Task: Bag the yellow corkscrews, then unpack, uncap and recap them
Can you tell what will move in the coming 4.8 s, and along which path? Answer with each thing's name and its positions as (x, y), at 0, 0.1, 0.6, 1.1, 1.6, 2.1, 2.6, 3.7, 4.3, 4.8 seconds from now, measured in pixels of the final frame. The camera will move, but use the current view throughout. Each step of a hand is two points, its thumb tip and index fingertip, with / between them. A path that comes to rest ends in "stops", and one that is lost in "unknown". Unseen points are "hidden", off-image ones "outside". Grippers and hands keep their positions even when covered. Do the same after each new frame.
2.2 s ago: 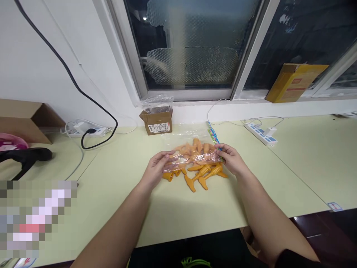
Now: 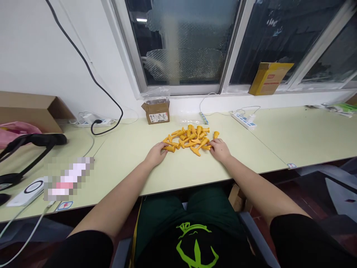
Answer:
yellow corkscrew: (165, 147) (168, 146) (177, 141) (173, 138) (166, 136) (167, 136) (172, 135) (174, 133) (140, 134) (130, 139)
yellow corkscrew cap: (171, 149) (173, 148) (182, 142) (181, 135) (177, 133) (178, 134) (184, 139) (188, 142) (203, 128) (219, 125)
left hand: (167, 151)/(169, 146) (169, 150)/(172, 145) (177, 145)/(182, 141) (175, 140)/(175, 135) (170, 133)/(168, 133) (171, 135)/(170, 137) (177, 137)/(175, 136) (178, 135)/(173, 133) (143, 132)/(134, 131) (133, 144)/(126, 137)
right hand: (211, 147)/(207, 146) (212, 145)/(208, 143) (219, 140)/(217, 136) (220, 133)/(221, 131) (192, 151)/(194, 150) (187, 140)/(189, 137) (186, 137)/(187, 142) (184, 145)/(186, 143) (201, 128)/(202, 129) (219, 122)/(220, 122)

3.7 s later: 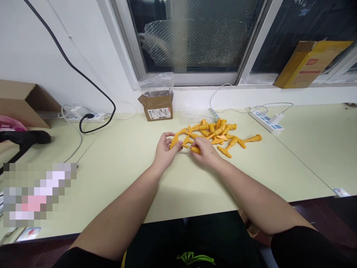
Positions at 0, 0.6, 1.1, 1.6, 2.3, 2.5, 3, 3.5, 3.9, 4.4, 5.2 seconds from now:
yellow corkscrew: (176, 141) (134, 135) (124, 140) (117, 140) (112, 143) stops
yellow corkscrew: hidden (189, 141) (189, 141) (189, 141) (189, 141) (186, 146) (181, 148) (182, 147) (160, 136) (128, 138) (128, 137)
yellow corkscrew cap: (195, 150) (216, 133) (237, 129) (265, 153) stops
yellow corkscrew cap: hidden (200, 144) (200, 144) (200, 144) (200, 145) (198, 146) (198, 146) (201, 145) (214, 138) (219, 137) (254, 153)
left hand: (182, 141)/(175, 136) (139, 132)/(128, 130) (128, 145)/(120, 136) (118, 142)/(117, 141) (180, 149)/(184, 142) (182, 156)/(187, 144) (183, 144)/(181, 138) (183, 143)/(180, 138) (160, 132)/(156, 129) (129, 133)/(126, 133) (127, 143)/(129, 140)
right hand: (190, 151)/(192, 149) (213, 131)/(213, 131) (237, 123)/(238, 123) (263, 152)/(268, 151) (201, 147)/(200, 141) (198, 148)/(197, 144) (196, 152)/(196, 144) (197, 149)/(196, 143) (210, 140)/(209, 134) (214, 138)/(212, 133) (253, 151)/(258, 149)

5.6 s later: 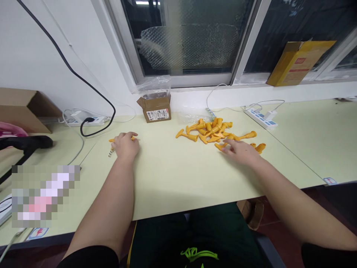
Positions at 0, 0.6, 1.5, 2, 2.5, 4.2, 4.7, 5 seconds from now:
yellow corkscrew: (113, 143) (113, 143) (113, 143) (113, 143) (113, 143) (113, 143) (110, 143) (105, 149)
yellow corkscrew: (133, 138) (124, 143) stops
yellow corkscrew: (221, 147) (175, 166) (181, 144) (132, 131) (137, 141) (146, 142) (140, 143) (140, 143)
yellow corkscrew: (240, 138) (240, 138) (240, 138) (240, 138) (240, 138) (247, 121) (215, 124) (193, 139)
yellow corkscrew cap: (214, 147) (188, 161) (199, 143) (206, 138) (220, 142) (237, 146) stops
yellow corkscrew cap: (251, 135) (251, 135) (251, 135) (251, 135) (251, 135) (247, 128) (212, 139) (181, 149)
left hand: (134, 140)/(137, 136) (186, 170)/(188, 153) (183, 144)/(181, 143) (139, 132)/(135, 132) (143, 146)/(139, 141) (146, 145)/(145, 140) (128, 148)/(125, 143) (130, 148)/(129, 143)
right hand: (225, 148)/(225, 143) (198, 158)/(194, 148) unknown

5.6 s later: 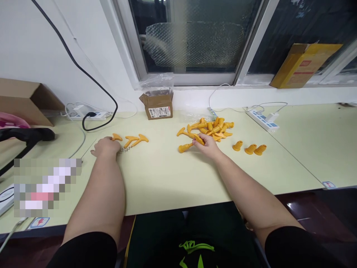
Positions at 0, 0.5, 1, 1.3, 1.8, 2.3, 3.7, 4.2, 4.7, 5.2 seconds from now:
yellow corkscrew: (130, 141) (130, 141) (126, 139) (123, 138) hidden hidden (122, 141) stops
yellow corkscrew: (141, 139) (141, 139) (141, 139) (141, 139) (136, 139) (138, 135) (132, 141) stops
yellow corkscrew: (196, 141) (196, 141) (196, 141) (195, 141) (195, 141) (196, 140) (193, 143) (183, 137) (163, 135) (152, 138)
yellow corkscrew cap: (184, 148) (183, 148) (183, 148) (183, 148) (182, 148) (184, 147) (183, 148) (182, 147) (201, 147) (245, 152)
left hand: (121, 144)/(114, 140) (125, 140)/(118, 136) (131, 141)/(126, 137) (128, 136)/(125, 133) (137, 147)/(134, 143) (146, 136)/(144, 133) (187, 143)/(188, 146) (185, 139)/(186, 146) (167, 141)/(169, 139) (153, 143)/(154, 141)
right hand: (193, 143)/(195, 144) (193, 143)/(195, 144) (193, 143)/(195, 144) (193, 143)/(195, 144) (193, 143)/(195, 145) (193, 140)/(196, 142) (196, 135)/(198, 136) (185, 151)/(183, 141) (203, 150)/(204, 145) (245, 154)/(247, 149)

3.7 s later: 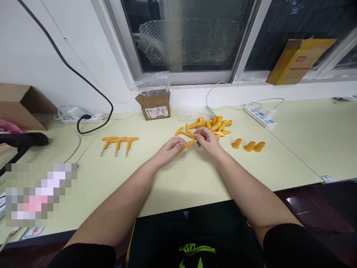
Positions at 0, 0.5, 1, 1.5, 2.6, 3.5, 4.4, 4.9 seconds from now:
yellow corkscrew: (191, 142) (181, 137) (161, 135) (149, 139) (141, 142) stops
yellow corkscrew: (181, 132) (181, 132) (181, 132) (181, 132) (183, 134) (171, 138) (179, 144) (159, 143)
yellow corkscrew cap: (182, 148) (180, 148) (200, 147) (244, 150) stops
yellow corkscrew cap: hidden hidden (192, 136) (192, 136) (192, 138) (195, 143) (186, 150) (213, 146)
left hand: (185, 143)/(187, 146) (183, 139)/(185, 146) (165, 142)/(167, 140) (151, 144)/(151, 142) (169, 144)/(170, 143) (170, 133)/(168, 133) (178, 140)/(175, 139) (163, 143)/(156, 138)
right hand: (194, 135)/(196, 135) (184, 151)/(182, 141) (202, 149)/(202, 144) (244, 151)/(246, 147) (192, 142)/(192, 139) (196, 147)/(199, 143) (185, 155)/(188, 151) (214, 149)/(212, 145)

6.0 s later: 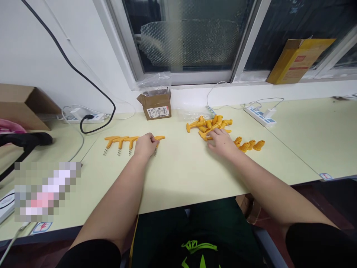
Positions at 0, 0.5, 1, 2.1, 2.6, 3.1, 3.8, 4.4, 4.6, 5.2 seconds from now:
yellow corkscrew with cap: (204, 136) (201, 137) (196, 141) stops
left hand: (158, 142)/(154, 143) (147, 145)/(144, 141) (143, 148)/(142, 144) (159, 149)/(156, 151) (134, 151)/(128, 148) (132, 152)/(130, 147) (143, 145)/(136, 147) (147, 152)/(143, 151) (147, 152)/(143, 151) (165, 146)/(159, 146)
right hand: (209, 144)/(207, 137) (202, 144)/(202, 143) (199, 147)/(198, 148) (197, 148)/(197, 143) stops

